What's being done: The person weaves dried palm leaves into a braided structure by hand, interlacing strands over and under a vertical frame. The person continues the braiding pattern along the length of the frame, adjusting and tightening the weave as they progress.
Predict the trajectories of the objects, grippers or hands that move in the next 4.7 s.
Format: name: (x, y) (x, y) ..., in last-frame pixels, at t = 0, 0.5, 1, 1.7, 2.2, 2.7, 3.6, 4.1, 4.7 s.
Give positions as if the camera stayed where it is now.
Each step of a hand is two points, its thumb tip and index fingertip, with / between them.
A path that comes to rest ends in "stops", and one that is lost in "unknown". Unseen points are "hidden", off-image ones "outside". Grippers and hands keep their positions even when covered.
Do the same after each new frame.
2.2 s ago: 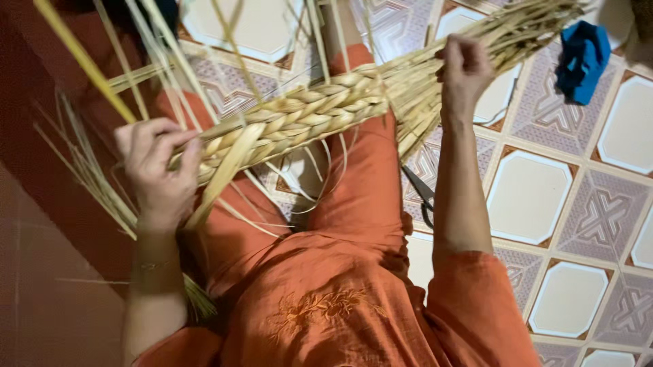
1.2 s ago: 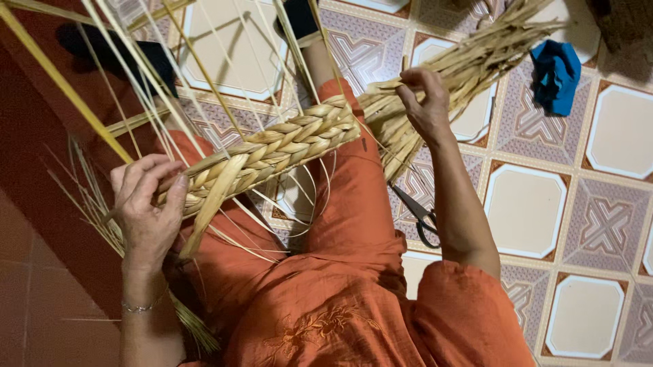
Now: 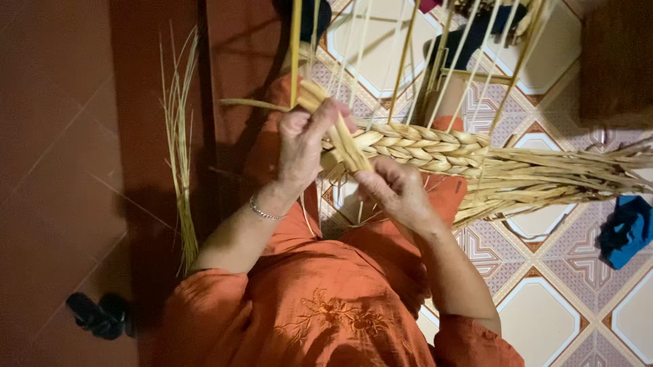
long dried palm leaf strand: (362, 168) (346, 168) (150, 150) (265, 130) (260, 115) (268, 128) (281, 136) (265, 187) (286, 163)
left hand: (331, 102)/(349, 116) (295, 99)/(327, 115) (81, 81)/(115, 79) (361, 115)/(359, 108) (368, 124)/(365, 124) (313, 144)/(310, 139) (327, 68)/(333, 78) (313, 110)/(309, 63) (286, 147)/(279, 149)
right hand: (360, 173)/(359, 179) (329, 158)/(322, 169) (377, 148)/(375, 144) (384, 126)/(387, 122) (385, 116)/(390, 114) (367, 122)/(365, 104) (380, 111)/(381, 105) (362, 128)/(358, 123) (364, 113)/(372, 122)

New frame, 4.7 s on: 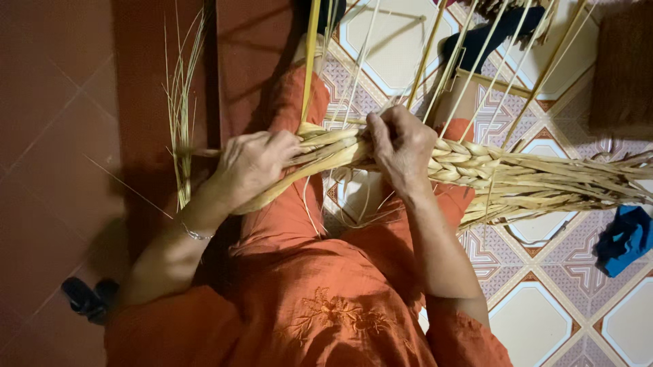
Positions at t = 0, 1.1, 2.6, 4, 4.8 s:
long dried palm leaf strand: (291, 159) (288, 123) (283, 98) (296, 42) (272, 91)
left hand: (292, 143)/(284, 145) (333, 158)/(325, 137) (314, 129)/(325, 119) (321, 127)/(324, 121) (256, 113)/(289, 125)
right hand: (373, 114)/(380, 124) (368, 114)/(400, 97) (353, 121)/(352, 121) (350, 120)/(355, 117) (342, 106)/(346, 102)

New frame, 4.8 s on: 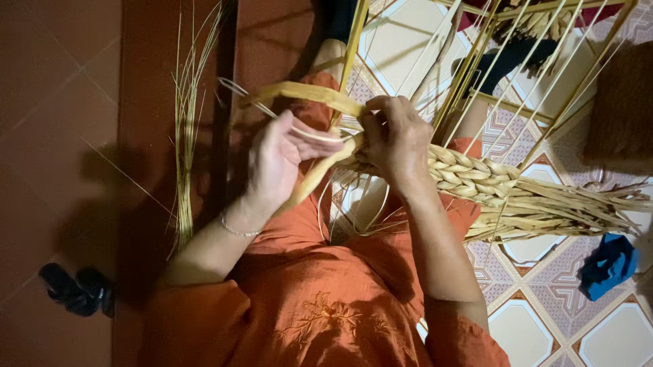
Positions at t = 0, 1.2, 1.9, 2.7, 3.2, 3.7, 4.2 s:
long dried palm leaf strand: (301, 92) (278, 154) (299, 153) (270, 167) (380, 70) (298, 54) (254, 40)
left hand: (284, 111)/(315, 127) (310, 140)/(313, 118) (310, 94)/(309, 101) (348, 116)/(355, 107) (300, 88)/(302, 61) (252, 67)/(249, 58) (182, 16)/(239, 32)
right hand: (369, 115)/(373, 111) (354, 125)/(352, 112) (375, 112)/(387, 98) (334, 127)/(348, 127) (359, 129)/(365, 113) (360, 131)/(363, 115) (371, 125)/(374, 106)

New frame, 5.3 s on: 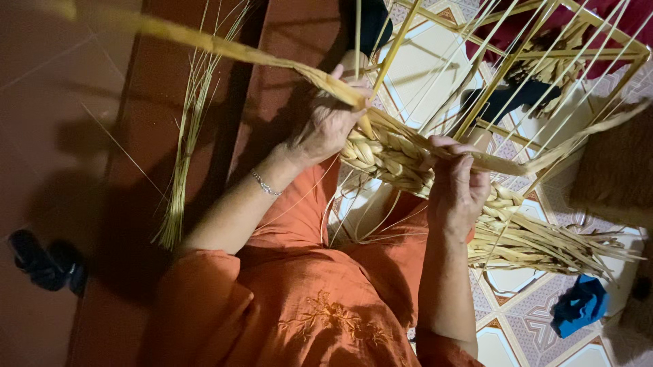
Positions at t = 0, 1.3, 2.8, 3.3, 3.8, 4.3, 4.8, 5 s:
long dried palm leaf strand: (219, 47) (449, 75) (429, 58) (442, 72) (492, 97) hidden hidden hidden
left hand: (361, 110)/(363, 109) (370, 134)/(375, 136) (385, 118)/(388, 103) (383, 119)/(388, 102) (382, 125)/(380, 119) (393, 111)/(387, 107) (383, 113)/(371, 109) (384, 115)/(374, 109)
right hand: (468, 157)/(457, 148) (385, 105)/(394, 77) (432, 197)/(441, 187) (391, 132)/(391, 115) (399, 122)/(427, 131) (414, 162)/(431, 176) (396, 179)/(413, 174) (434, 152)/(441, 159)

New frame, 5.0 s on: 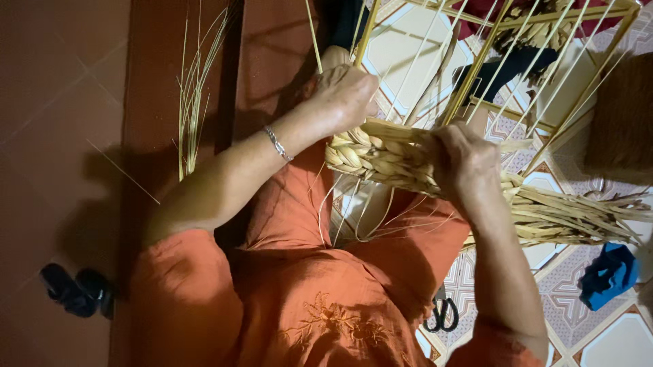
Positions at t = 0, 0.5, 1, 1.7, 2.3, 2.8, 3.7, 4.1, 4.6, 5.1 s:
left hand: (370, 104)/(359, 99) (368, 108)/(371, 112) (364, 130)/(361, 125) (383, 128)/(372, 121) (378, 79)/(379, 67) (381, 113)/(383, 117) (414, 130)/(414, 121) (399, 143)/(393, 136) (413, 115)/(402, 107) (407, 119)/(409, 123)
right hand: (423, 136)/(432, 142) (449, 148)/(458, 144) (441, 84)/(460, 80) (407, 124)/(428, 123) (450, 180)/(451, 179) (427, 184)/(444, 176) (460, 145)/(456, 149) (434, 142)/(425, 137) (428, 169)/(439, 169) (436, 165)/(457, 128)

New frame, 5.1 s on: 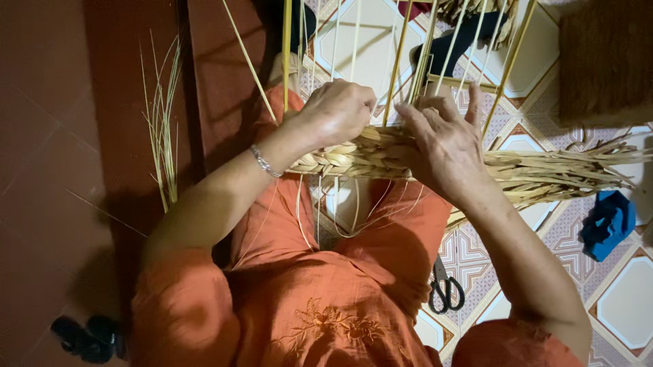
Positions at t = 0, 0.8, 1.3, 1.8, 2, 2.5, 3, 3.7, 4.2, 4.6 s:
basket frame with braided weave: (380, 153) (379, 155) (380, 154) (378, 150) (377, 148) (379, 152) (373, 153) (375, 151) (370, 148) (369, 145)
left hand: (358, 109)/(363, 112) (367, 118)/(371, 116) (365, 115)/(364, 115) (358, 89)/(359, 57) (354, 95)/(365, 57) (369, 124)/(375, 118) (362, 119)/(364, 121) (370, 121)/(373, 125) (270, 110)/(252, 97) (297, 115)/(291, 114)
right hand: (394, 147)/(402, 107) (409, 120)/(405, 118) (384, 133)/(406, 136) (401, 158)/(406, 133) (409, 142)/(411, 131) (434, 84)/(440, 77) (396, 100)/(393, 77) (436, 141)/(441, 126) (469, 140)/(465, 143) (479, 144)/(474, 152)

